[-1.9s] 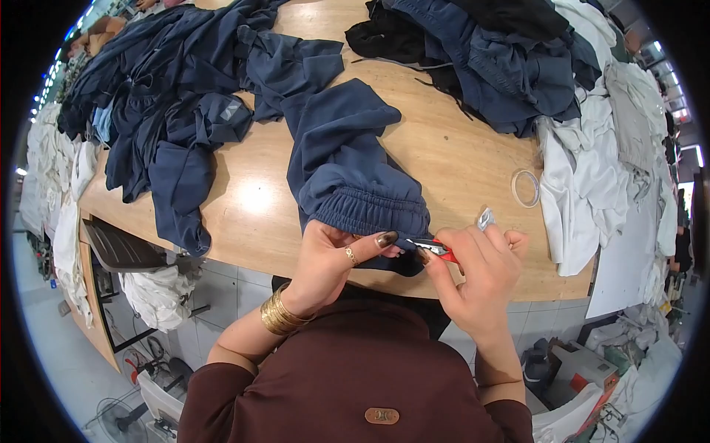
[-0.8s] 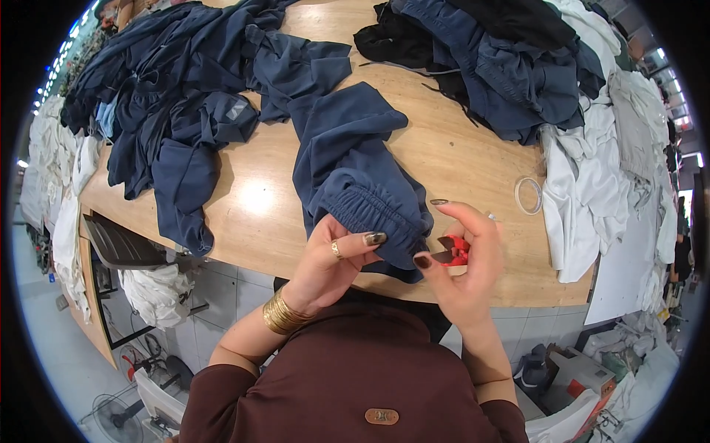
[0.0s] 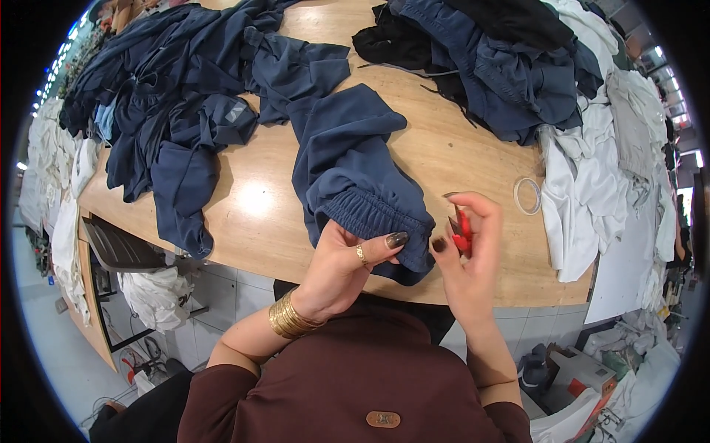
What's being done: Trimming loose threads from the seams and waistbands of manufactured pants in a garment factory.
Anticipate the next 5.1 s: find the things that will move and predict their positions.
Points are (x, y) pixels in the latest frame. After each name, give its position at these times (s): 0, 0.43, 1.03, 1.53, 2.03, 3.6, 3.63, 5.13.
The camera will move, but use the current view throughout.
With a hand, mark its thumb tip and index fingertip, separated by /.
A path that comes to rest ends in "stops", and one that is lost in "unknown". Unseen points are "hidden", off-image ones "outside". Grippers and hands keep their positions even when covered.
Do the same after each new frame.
navy blue pants: (359, 181) (363, 178) (362, 176) (363, 176) (362, 176) (358, 185) (357, 186) (371, 193)
red thread snips: (460, 234) (448, 246) (448, 242) (449, 243) (448, 246) (450, 250) (451, 249) (375, 77)
left hand: (394, 236)/(395, 207) (396, 237)/(401, 202) (398, 236)/(413, 212) (399, 241)/(410, 212) (398, 241)/(405, 205) (395, 253)/(399, 227) (394, 255)/(398, 235) (213, 263)/(219, 257)
right hand: (431, 230)/(447, 212) (426, 250)/(445, 235) (430, 243)/(446, 229) (432, 242)/(447, 230) (431, 246)/(446, 233) (421, 250)/(438, 240) (420, 253)/(436, 245) (361, 88)/(372, 85)

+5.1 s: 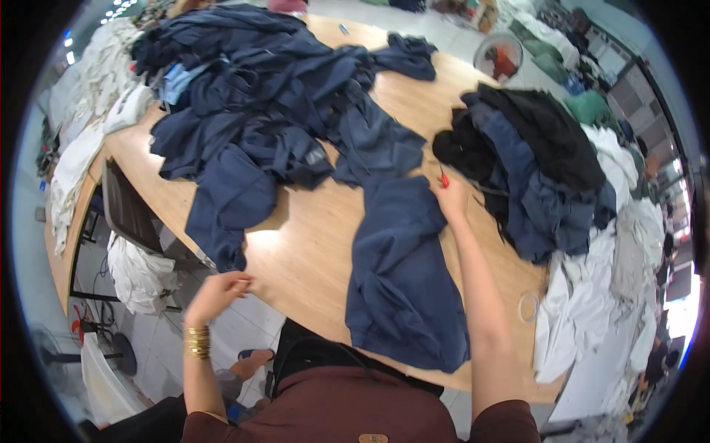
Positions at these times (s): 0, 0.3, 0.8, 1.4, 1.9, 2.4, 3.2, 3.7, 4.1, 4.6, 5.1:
navy blue pants: (404, 277) (409, 285) (400, 313) (432, 304) (422, 301) (413, 288) (405, 293) (424, 290) (426, 289) (429, 284) (429, 284)
red thread snips: (444, 179) (414, 170) (475, 270) (565, 299) (504, 366) (425, 304) (451, 298) (448, 320) (464, 304) (454, 310) (451, 310)
left hand: (245, 284)/(250, 281) (304, 264)/(314, 254) (408, 296)/(400, 283) (375, 263)/(379, 266) (348, 233)/(366, 227) (356, 254)/(353, 242) (386, 268)/(389, 274) (407, 283)/(414, 286) (406, 276)/(404, 279) (410, 285)/(405, 283) (413, 297)/(405, 288)
right hand: (430, 185)/(438, 185) (413, 167)/(414, 164) (446, 272)/(445, 262) (545, 292)/(544, 289) (481, 369)/(476, 368) (394, 297)/(409, 273) (422, 291)/(429, 285) (430, 297)/(440, 284) (442, 294)/(450, 282) (436, 307)/(458, 297) (434, 304)/(456, 296)

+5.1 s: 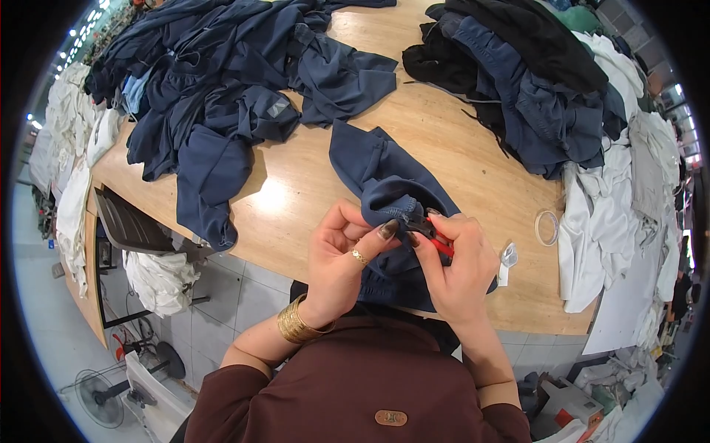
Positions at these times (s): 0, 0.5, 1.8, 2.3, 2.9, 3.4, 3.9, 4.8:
navy blue pants: (399, 210) (401, 210) (405, 228) (412, 234) (431, 230) (425, 224) (422, 225) (417, 228)
red thread snips: (435, 238) (448, 242) (460, 239) (479, 242) (554, 234) (487, 236) (427, 232) (434, 252)
left hand: (382, 229)/(370, 221) (379, 229)/(368, 223) (386, 237)/(388, 230) (396, 218)/(404, 232) (348, 135)/(348, 131) (355, 163)/(351, 158) (373, 225)/(384, 223) (382, 227)/(390, 223)
right hand: (414, 234)/(436, 220) (410, 239)/(429, 200) (440, 235)/(441, 226) (460, 229)/(458, 229) (548, 226)/(551, 222) (465, 225)/(465, 214) (402, 232)/(410, 219) (418, 251)/(432, 242)

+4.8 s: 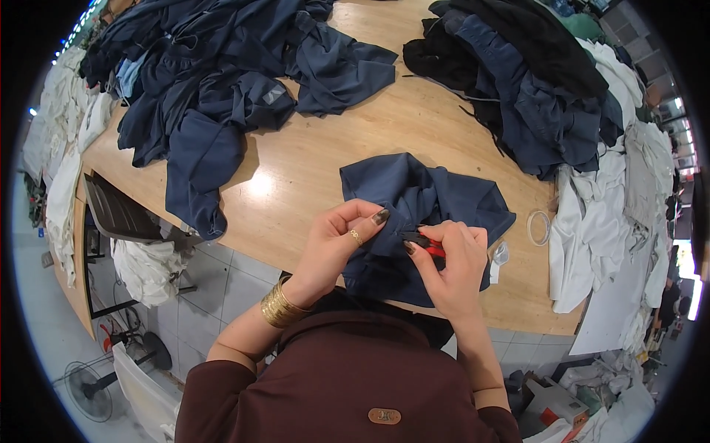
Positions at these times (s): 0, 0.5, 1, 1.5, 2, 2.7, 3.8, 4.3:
navy blue pants: (413, 221) (413, 222) (413, 223) (413, 222) (416, 225) (422, 229) (432, 247) (427, 243)
red thread snips: (429, 247) (427, 246) (428, 248) (426, 247) (449, 245) (509, 237) (498, 219) (476, 217)
left hand: (378, 219)/(385, 216) (374, 218)/(383, 219) (371, 223)/(379, 219) (378, 224)/(382, 221) (378, 230)/(384, 223) (384, 227)/(388, 224) (414, 215)/(415, 215) (410, 213)/(419, 222)
right hand: (413, 245)/(428, 237) (407, 245)/(424, 238) (409, 247)/(425, 240) (406, 245)/(423, 239) (417, 236)/(428, 221) (483, 210)/(487, 216) (472, 209)/(463, 213) (451, 209)/(444, 214)

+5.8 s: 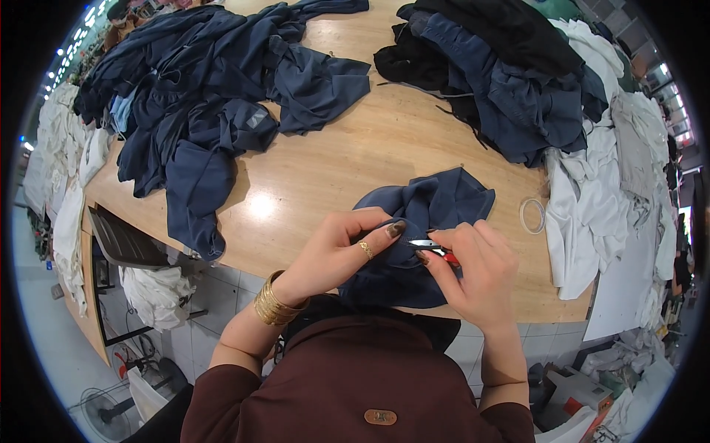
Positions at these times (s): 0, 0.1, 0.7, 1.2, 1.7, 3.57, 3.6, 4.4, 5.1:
navy blue pants: (410, 235) (410, 235) (411, 233) (413, 234) (415, 232) (414, 235) (414, 236) (408, 239) (397, 245)
red thread snips: (437, 250) (437, 251) (444, 250) (446, 256) (448, 256) (445, 245) (445, 245) (451, 238) (435, 225)
left hand: (395, 229)/(393, 243) (395, 230)/(393, 244) (392, 233)/(389, 246) (392, 242)/(396, 242) (392, 239)/(393, 245) (390, 229)/(391, 239) (390, 230)/(391, 239) (385, 245)/(389, 238) (385, 230)/(395, 226)
right hand: (426, 255)/(440, 243) (425, 255)/(440, 243) (432, 251)/(444, 242) (430, 253)/(444, 250) (416, 252)/(422, 232) (424, 246)/(441, 234) (422, 247)/(439, 234) (411, 256)/(419, 240) (409, 236)/(404, 215)

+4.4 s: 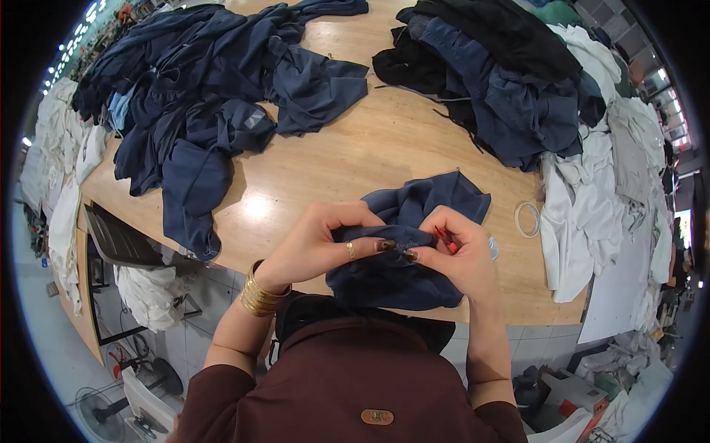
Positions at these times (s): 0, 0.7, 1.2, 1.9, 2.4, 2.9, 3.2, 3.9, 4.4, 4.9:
navy blue pants: (404, 241) (393, 247) (410, 243) (404, 232) (402, 238) (413, 240) (412, 230) (417, 198) (462, 162) (417, 311)
red thread snips: (447, 240) (432, 227) (551, 200) (412, 280) (467, 225) (499, 203) (433, 278) (426, 215) (636, 150) (672, 307)
left hand: (381, 247)/(385, 240) (381, 232)/(392, 228) (356, 208)/(361, 203) (338, 177)/(378, 176) (364, 192)/(377, 195) (384, 223)/(390, 201) (357, 275)/(351, 253) (382, 228)/(386, 197) (332, 164)/(350, 126) (196, 287)/(216, 243)
right hand: (408, 258)/(415, 242) (406, 239)/(400, 217) (533, 181)/(540, 183) (401, 260)/(408, 260) (453, 212)/(447, 218) (493, 188)/(492, 180) (419, 275)/(419, 263) (411, 214)/(410, 199) (616, 138)/(620, 102) (661, 292)/(673, 267)

